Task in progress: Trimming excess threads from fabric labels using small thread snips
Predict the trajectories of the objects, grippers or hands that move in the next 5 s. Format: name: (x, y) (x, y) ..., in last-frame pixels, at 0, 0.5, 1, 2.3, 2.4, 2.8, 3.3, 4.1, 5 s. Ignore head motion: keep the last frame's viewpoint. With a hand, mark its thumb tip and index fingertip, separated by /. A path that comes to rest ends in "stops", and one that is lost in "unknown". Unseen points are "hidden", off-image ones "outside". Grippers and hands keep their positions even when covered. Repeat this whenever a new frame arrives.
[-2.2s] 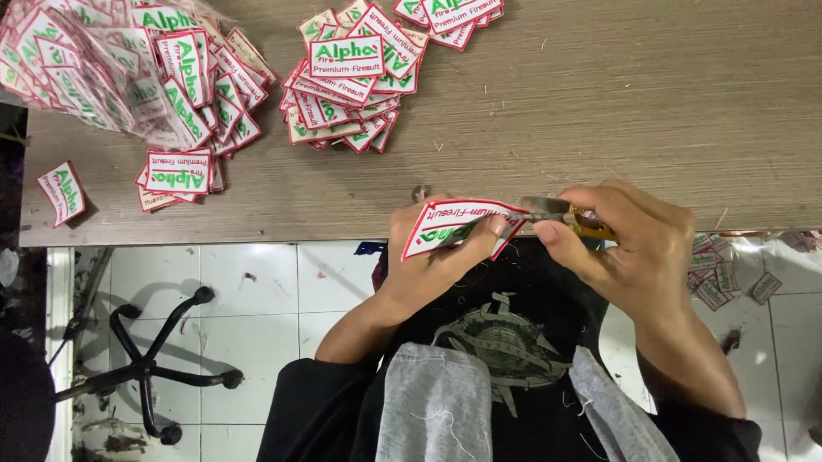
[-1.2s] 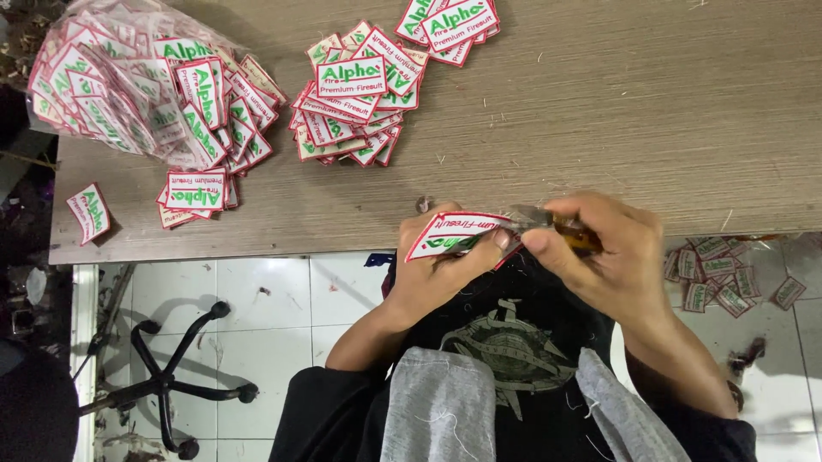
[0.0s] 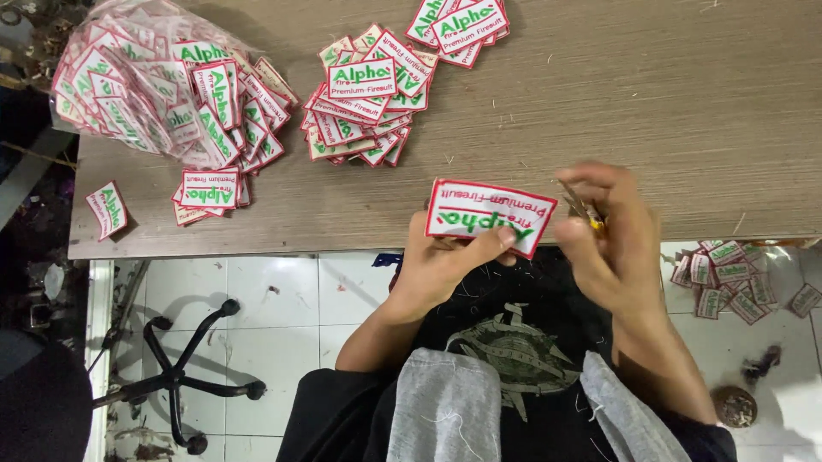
red-bordered white fabric label: (489, 217) (477, 210) (469, 217) (479, 213) (482, 219) (500, 228) (524, 241) (530, 201) (522, 212)
yellow-handled thread snips: (588, 214) (576, 225) (572, 227) (565, 235) (580, 236) (591, 232) (607, 234) (566, 230) (562, 236)
left hand: (513, 231)/(519, 223) (503, 221)/(497, 229) (499, 225)/(498, 227) (509, 233)/(502, 235) (507, 234)/(503, 229) (523, 250)/(517, 231) (511, 236)/(520, 219) (508, 220)/(509, 200) (505, 220)/(511, 214)
right hand: (563, 214)/(564, 178) (548, 219)/(578, 206) (555, 235)/(569, 226) (545, 247)/(573, 241) (560, 251)/(583, 231) (547, 289)/(571, 201) (550, 225)/(554, 222) (544, 233)/(578, 224) (542, 242)/(571, 242)

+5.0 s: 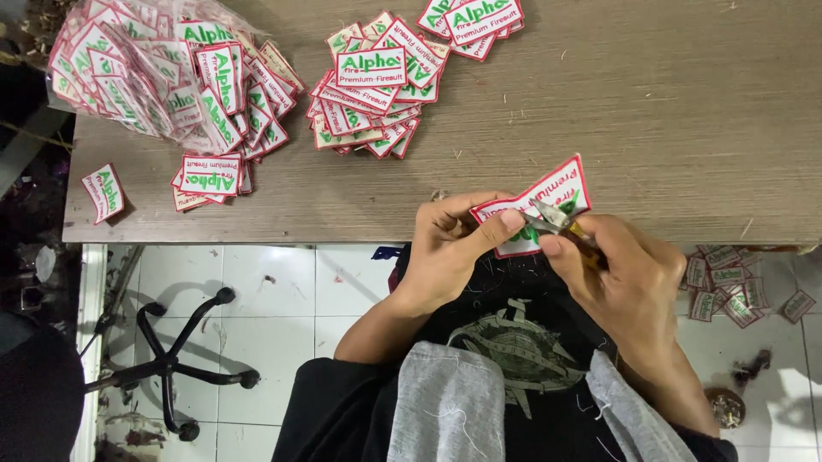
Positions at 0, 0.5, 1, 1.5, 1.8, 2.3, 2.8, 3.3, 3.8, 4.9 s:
red-bordered white fabric label: (536, 208) (545, 209) (538, 206) (551, 224) (555, 215) (548, 217) (548, 217) (543, 227) (538, 228) (545, 217)
yellow-handled thread snips: (573, 234) (572, 235) (565, 231) (623, 220) (660, 226) (598, 237) (599, 241) (598, 227) (586, 252) (628, 224)
left hand: (518, 215)/(524, 210) (518, 219)/(522, 205) (515, 227)/(519, 204) (528, 239)/(534, 211) (526, 229)/(533, 196) (528, 230)/(519, 183) (525, 228)/(505, 169) (531, 233)/(518, 178) (525, 231)/(516, 176) (504, 209)/(506, 192)
right hand: (552, 239)/(581, 240) (560, 241)/(587, 255) (550, 238)/(576, 248) (661, 209)/(587, 242) (625, 237)/(669, 200) (564, 234)/(603, 220) (568, 242)/(608, 229) (583, 238)/(610, 215) (553, 256)/(594, 236) (577, 212)/(573, 213)

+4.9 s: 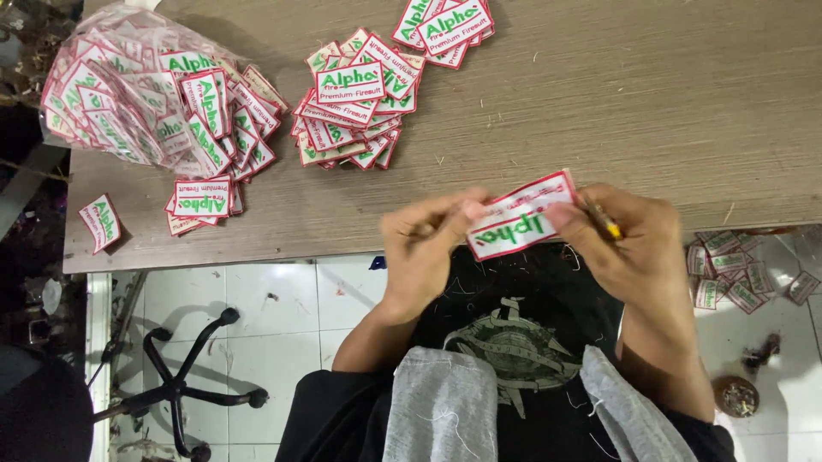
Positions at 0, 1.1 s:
yellow-handled thread snips: (601, 217) (575, 237)
left hand: (479, 211)/(480, 194) (505, 231)/(511, 228)
right hand: (551, 209)/(548, 210) (537, 244)/(590, 233)

